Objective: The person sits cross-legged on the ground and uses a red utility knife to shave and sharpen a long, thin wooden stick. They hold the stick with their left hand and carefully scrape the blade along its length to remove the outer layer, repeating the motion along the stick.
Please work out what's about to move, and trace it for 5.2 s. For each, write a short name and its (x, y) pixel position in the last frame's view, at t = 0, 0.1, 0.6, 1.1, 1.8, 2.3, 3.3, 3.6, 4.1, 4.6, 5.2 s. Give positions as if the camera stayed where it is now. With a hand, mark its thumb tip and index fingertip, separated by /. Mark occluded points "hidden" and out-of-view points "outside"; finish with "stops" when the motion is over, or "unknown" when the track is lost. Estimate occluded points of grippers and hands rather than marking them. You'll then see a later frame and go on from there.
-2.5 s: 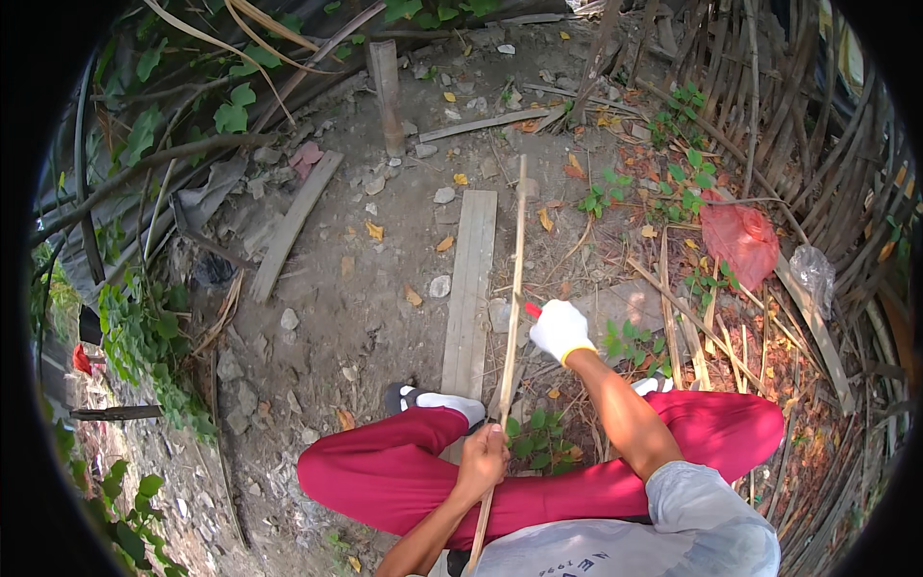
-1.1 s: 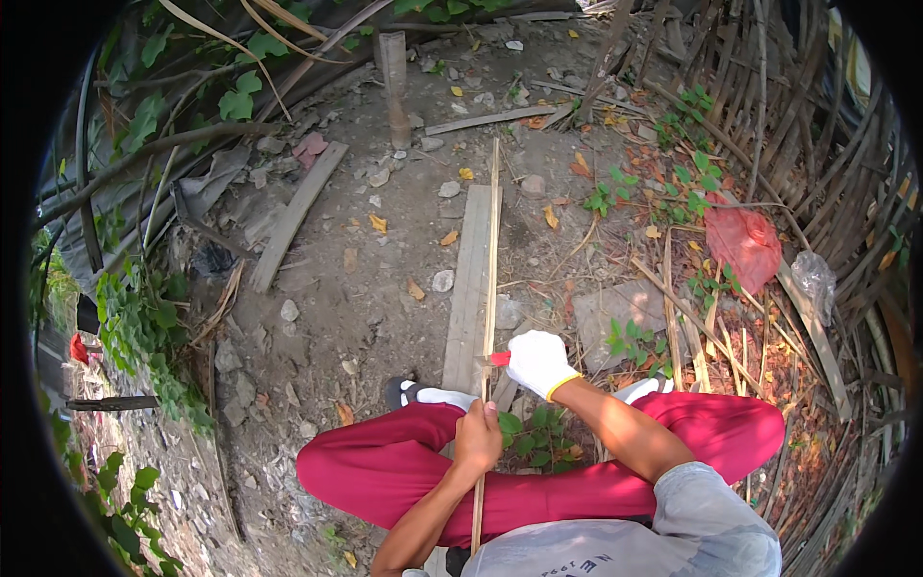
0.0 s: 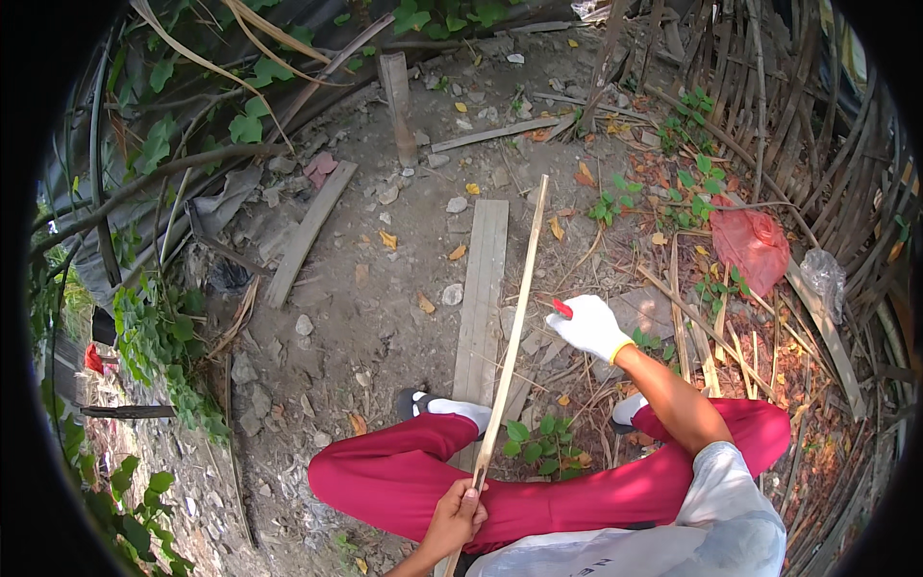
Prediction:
long thin wooden stick: (503, 389) (506, 372) (517, 355) (481, 330) (501, 354) (494, 400) (479, 377) (616, 360) (478, 364) (493, 353) (493, 347)
red utility knife: (562, 309) (538, 353) (529, 383) (496, 348) (518, 293) (596, 245) (496, 364) (543, 296) (586, 305) (523, 333) (520, 359)
left hand: (474, 489)/(486, 490) (486, 457)/(499, 461) (504, 425)/(511, 435) (485, 404)/(491, 416) (498, 435)/(501, 442) (463, 511)/(474, 519) (488, 480)/(479, 481) (509, 527)/(501, 528) (480, 456)/(486, 458) (479, 457)/(493, 468) (478, 404)/(497, 416)
right hand: (553, 321)/(565, 322) (532, 361)/(546, 362) (536, 386)/(544, 382) (503, 349)/(514, 348) (529, 300)/(532, 301) (597, 257)/(605, 257) (512, 365)/(518, 362) (553, 306)/(558, 303) (565, 312)/(579, 328) (495, 350)/(508, 366) (516, 367)/(529, 359)

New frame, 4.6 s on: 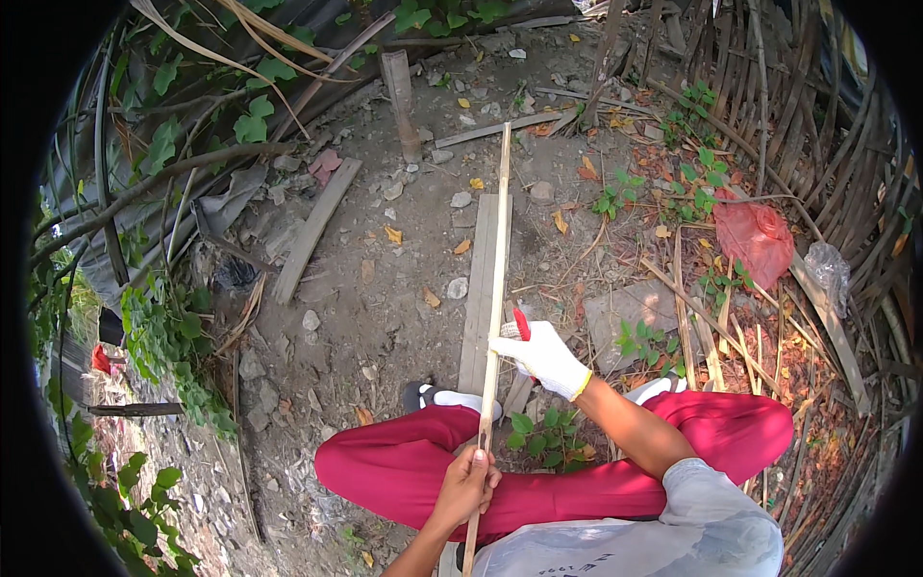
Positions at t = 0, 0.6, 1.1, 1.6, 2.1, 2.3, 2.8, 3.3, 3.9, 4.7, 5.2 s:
long thin wooden stick: (493, 346) (493, 340) (498, 359) (501, 373) (492, 345) (494, 347) (477, 347) (498, 355) (505, 379) (500, 372) (505, 347)
red utility knife: (522, 326) (519, 352) (512, 367) (596, 292) (510, 370) (512, 367) (493, 350) (540, 323) (524, 311) (564, 309) (517, 358)
left hand: (480, 449)/(494, 460) (479, 396)/(498, 408) (499, 407)/(493, 419) (497, 439)/(493, 444) (489, 413)/(500, 425) (489, 413)/(501, 423) (477, 406)/(489, 421) (482, 428)/(496, 439) (493, 447)/(506, 462) (469, 475)/(483, 486) (500, 422)/(512, 433)
right hand: (495, 343)/(508, 359) (516, 359)/(528, 351) (531, 365)/(536, 365) (598, 302)/(611, 301) (517, 373)/(529, 373) (524, 367)/(531, 366) (508, 344)/(516, 344) (544, 329)/(553, 330) (536, 312)/(542, 314) (560, 313)/(572, 316) (534, 359)/(539, 359)

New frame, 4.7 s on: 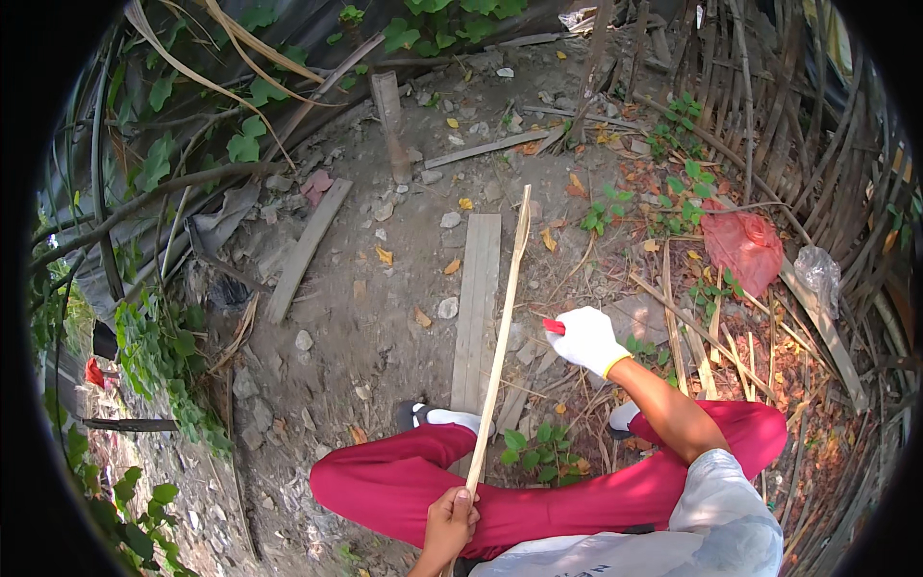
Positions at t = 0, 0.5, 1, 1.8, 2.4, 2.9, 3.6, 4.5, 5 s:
long thin wooden stick: (492, 389) (496, 365) (510, 416) (460, 394) (461, 389) (492, 365) (536, 420) (487, 371) (497, 372)
red utility knife: (554, 326) (508, 375) (538, 314) (583, 318) (494, 408) (507, 378) (578, 304) (498, 392) (508, 391)
left hand: (464, 491)/(478, 501) (493, 439)/(505, 449) (482, 508)/(493, 517) (440, 509)/(447, 509) (453, 472)/(473, 477) (483, 424)/(501, 433) (489, 517)/(502, 534) (507, 424)/(498, 430) (508, 422)/(499, 427)
right hand: (550, 330)/(562, 333) (526, 376)/(531, 375) (551, 316)/(555, 319) (567, 325)/(581, 336) (499, 412)/(510, 408) (516, 382)/(526, 382) (591, 308)/(596, 310) (515, 399)/(523, 396) (528, 395)/(535, 392)

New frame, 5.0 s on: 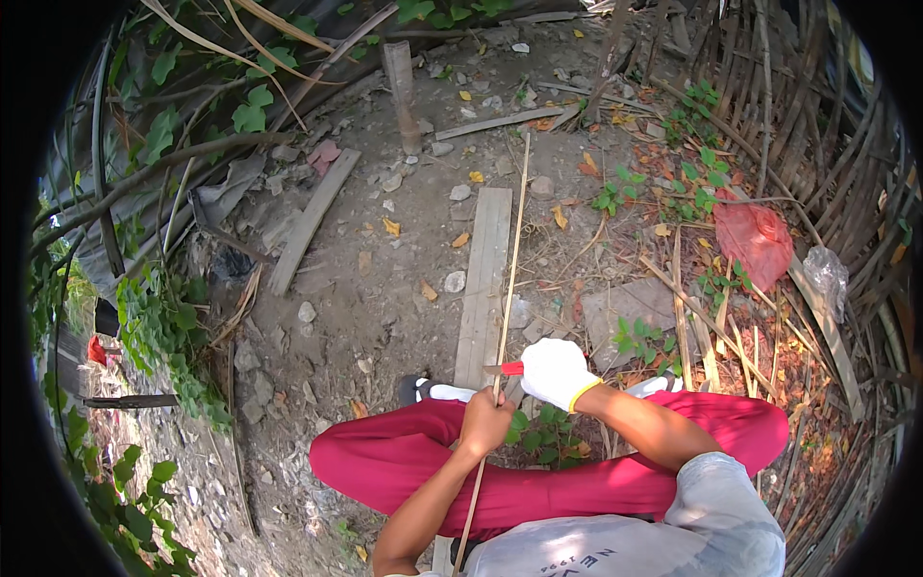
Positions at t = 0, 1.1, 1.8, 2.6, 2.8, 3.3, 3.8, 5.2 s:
long thin wooden stick: (502, 349) (503, 338) (512, 341) (492, 345) (484, 343) (630, 331) (502, 331) (506, 352)
red utility knife: (512, 369) (520, 358) (525, 350) (504, 369) (496, 359) (535, 288) (524, 343) (579, 276)
left hand: (510, 401)/(501, 406) (513, 407)/(505, 404) (500, 435)/(495, 434) (501, 405)/(494, 402) (492, 401)/(486, 398) (530, 448)/(522, 444) (504, 400)/(500, 401) (505, 432)/(499, 433)
right hand: (532, 374)/(539, 371) (533, 362)/(541, 362) (530, 352)/(541, 353) (521, 367)/(528, 366) (513, 356)/(518, 356) (546, 292)/(553, 294) (531, 350)/(537, 350) (588, 284)/(593, 285)

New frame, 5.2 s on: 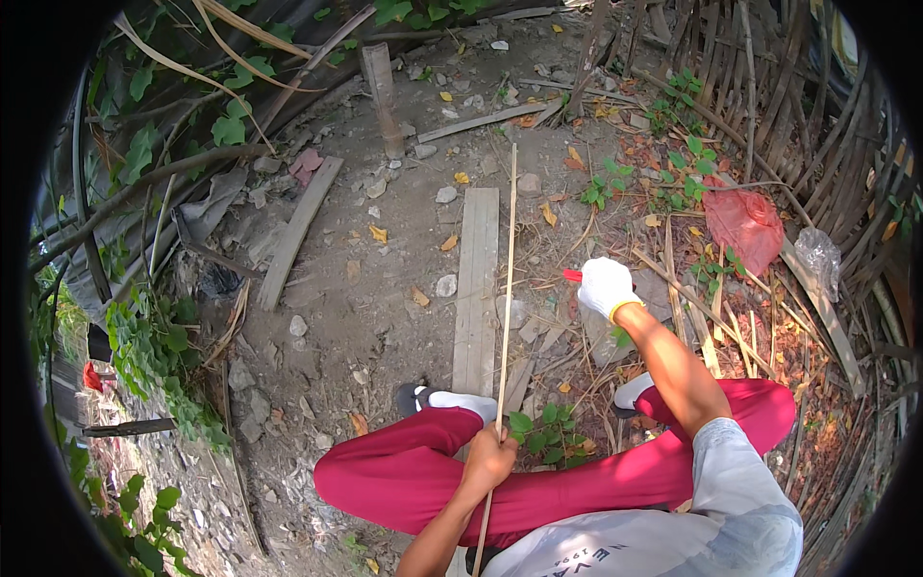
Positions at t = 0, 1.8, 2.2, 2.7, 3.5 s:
long thin wooden stick: (505, 358) (482, 366) (502, 381) (480, 386) (426, 386)
red utility knife: (573, 276) (598, 278) (615, 274) (608, 277) (593, 301)
left hand: (510, 439)/(503, 440) (411, 519)/(399, 520) (395, 525)/(389, 525) (357, 527)/(356, 534) (341, 530)/(343, 538)
right hand: (582, 283)/(588, 283) (573, 272)/(570, 285) (589, 269)/(589, 276) (583, 279)/(580, 287) (588, 314)/(596, 303)

